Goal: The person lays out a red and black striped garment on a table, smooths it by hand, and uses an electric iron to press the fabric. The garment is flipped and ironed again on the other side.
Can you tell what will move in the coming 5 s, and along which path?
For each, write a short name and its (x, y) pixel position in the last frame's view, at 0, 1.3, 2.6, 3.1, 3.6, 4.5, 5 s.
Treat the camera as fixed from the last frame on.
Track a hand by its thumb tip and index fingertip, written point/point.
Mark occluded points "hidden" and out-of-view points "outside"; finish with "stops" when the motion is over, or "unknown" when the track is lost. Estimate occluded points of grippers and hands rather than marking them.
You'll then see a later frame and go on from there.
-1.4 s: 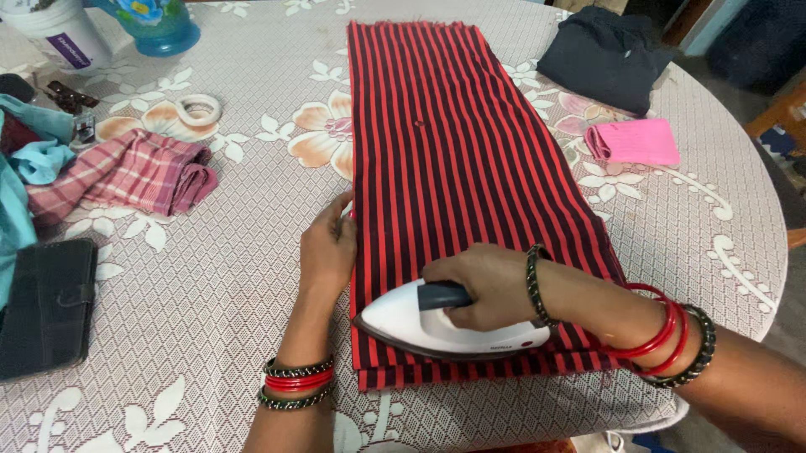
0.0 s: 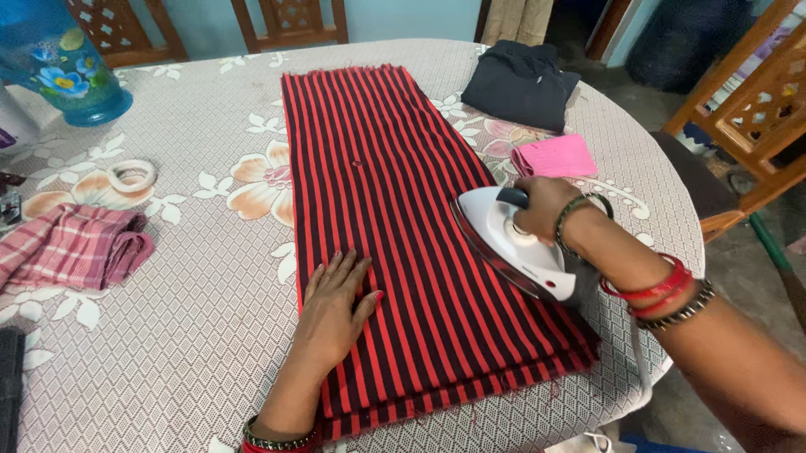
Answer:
white and grey electric iron: (519, 244) (552, 242) (433, 176) (396, 172) (375, 196) (382, 218) (486, 191)
left hand: (378, 293)/(364, 258) (375, 288)/(355, 258) (357, 272)/(325, 241) (350, 270)/(303, 241) (348, 271)/(295, 242) (343, 299)/(268, 250) (344, 296)/(271, 249)
right hand: (521, 217)/(516, 202) (554, 215)/(541, 194) (436, 169)/(434, 167) (397, 163)/(395, 164) (377, 188)/(369, 185) (389, 213)/(379, 208) (492, 177)/(485, 172)

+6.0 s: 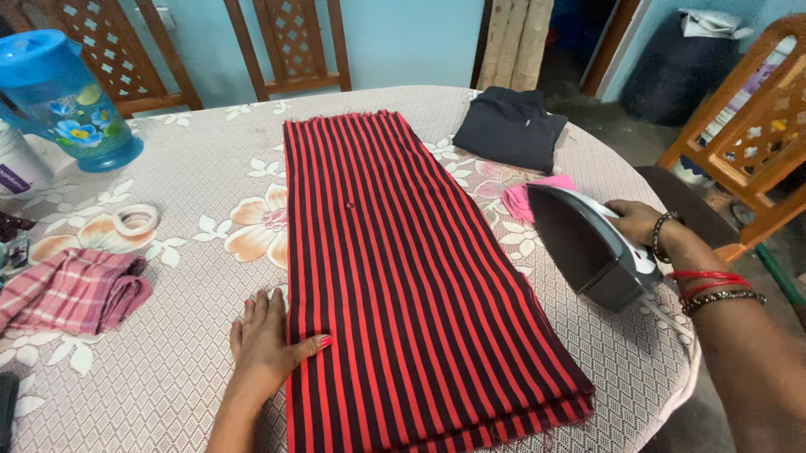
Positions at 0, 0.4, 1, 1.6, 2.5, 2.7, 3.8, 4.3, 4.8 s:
red and black striped garment: (403, 277) (403, 277) (404, 281) (401, 265) (385, 245) (390, 272) (399, 306) stops
left hand: (329, 341)/(277, 293) (318, 325)/(271, 301) (313, 327)/(294, 327) (303, 300)/(263, 258) (294, 361)/(294, 343) (287, 413)/(289, 395) (435, 446)/(430, 400) (411, 447)/(427, 420) (424, 411)/(415, 362)
right hand: (599, 223)/(602, 215) (656, 182)/(651, 173) (497, 288)/(515, 269) (502, 262)/(503, 206) (524, 304)/(515, 288) (550, 345)/(540, 325) (453, 422)/(444, 358) (491, 424)/(475, 403) (446, 399)/(428, 348)

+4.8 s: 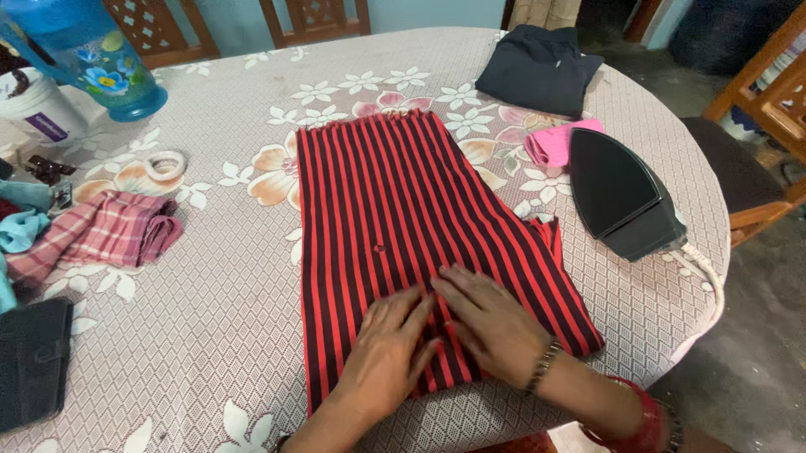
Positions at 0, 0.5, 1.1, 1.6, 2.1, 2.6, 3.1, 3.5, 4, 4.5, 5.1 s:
white and grey electric iron: (622, 195) (622, 195) (622, 199) (614, 216) (434, 325) (353, 324) (385, 384) (448, 323) (525, 284) (577, 294) (511, 339)
left hand: (432, 342)/(425, 297) (394, 340)/(371, 278) (427, 319)/(405, 267) (366, 316)/(328, 272) (274, 298)/(266, 268) (263, 299)/(252, 272) (265, 296)/(261, 267) (360, 283)/(357, 249) (388, 287)/(373, 256) (380, 284)/(349, 256) (367, 299)/(342, 263)
right hand: (454, 333)/(439, 285) (497, 300)/(509, 248) (664, 208)/(664, 197) (634, 190)/(632, 189) (424, 306)/(432, 291) (342, 311)/(348, 301) (387, 378)/(392, 363) (430, 301)/(441, 284) (511, 259)/(518, 244) (570, 275)/(581, 270) (524, 342)/(504, 323)

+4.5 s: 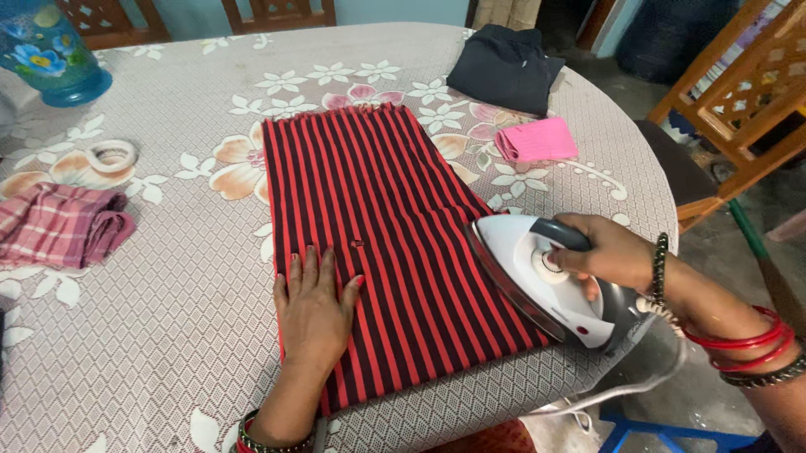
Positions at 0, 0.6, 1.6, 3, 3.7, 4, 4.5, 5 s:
white and grey electric iron: (552, 279) (495, 325) (441, 282) (477, 294) (374, 282) (375, 308) (416, 370) (483, 290)
left hand: (358, 277)/(324, 249) (345, 293)/(317, 256) (313, 289)/(304, 259) (306, 290)/(266, 253) (256, 282)/(222, 250) (247, 277)/(224, 250) (320, 295)/(325, 271) (342, 300)/(325, 265)
right hand: (544, 261)/(554, 257) (505, 328)/(485, 310) (428, 269)/(422, 250) (464, 283)/(466, 267) (373, 278)/(364, 269) (378, 305)/(364, 297) (434, 377)/(423, 362) (478, 278)/(469, 255)

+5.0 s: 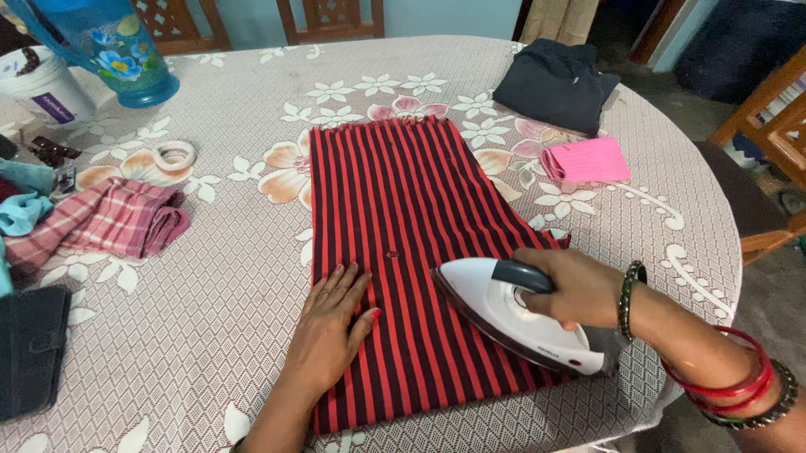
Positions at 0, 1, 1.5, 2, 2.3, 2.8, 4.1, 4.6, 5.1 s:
white and grey electric iron: (523, 315) (572, 267) (533, 233) (499, 203) (485, 186) (443, 199) (385, 174) (367, 159) (373, 152)
left hand: (377, 311)/(364, 274) (377, 310)/(368, 272) (372, 309)/(362, 272) (364, 302)/(346, 269) (364, 299)/(339, 260) (359, 255)/(325, 225) (349, 250)/(311, 216) (352, 256)/(326, 223) (352, 254)/(322, 223)
right hand: (518, 302)/(509, 277) (565, 248)/(567, 240) (527, 211)/(521, 193) (491, 181)/(489, 170) (479, 163)/(478, 153) (441, 190)/(430, 160) (382, 160)/(377, 156) (368, 136)/(359, 118) (373, 124)/(370, 113)

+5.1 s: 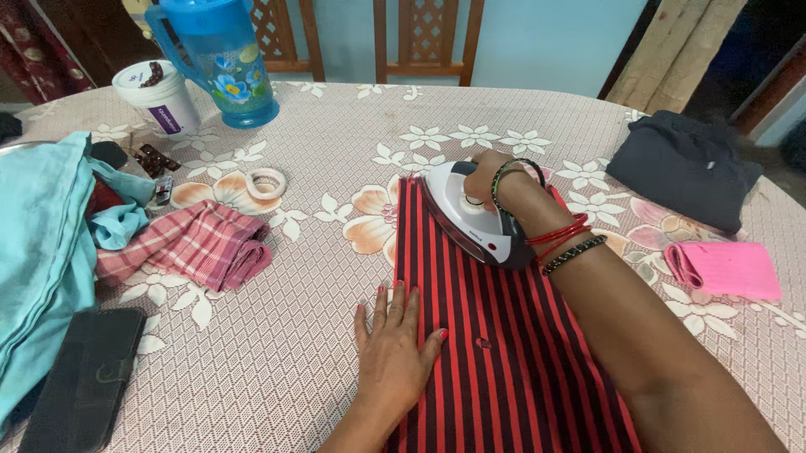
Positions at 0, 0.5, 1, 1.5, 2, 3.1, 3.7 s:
white and grey electric iron: (472, 214) (534, 217) (571, 222) (580, 242) (574, 268) (478, 289) (464, 314)
left hand: (443, 332)/(412, 287) (440, 333)/(410, 289) (440, 334)/(409, 289) (441, 334)/(410, 290) (441, 335)/(410, 289) (370, 319)/(358, 279) (355, 313)/(363, 280)
right hand: (482, 187)/(475, 171) (541, 189)/(538, 180) (583, 195)/(575, 193) (586, 220)/(586, 213) (575, 247)/(568, 235) (480, 278)/(479, 274) (475, 304)/(455, 299)

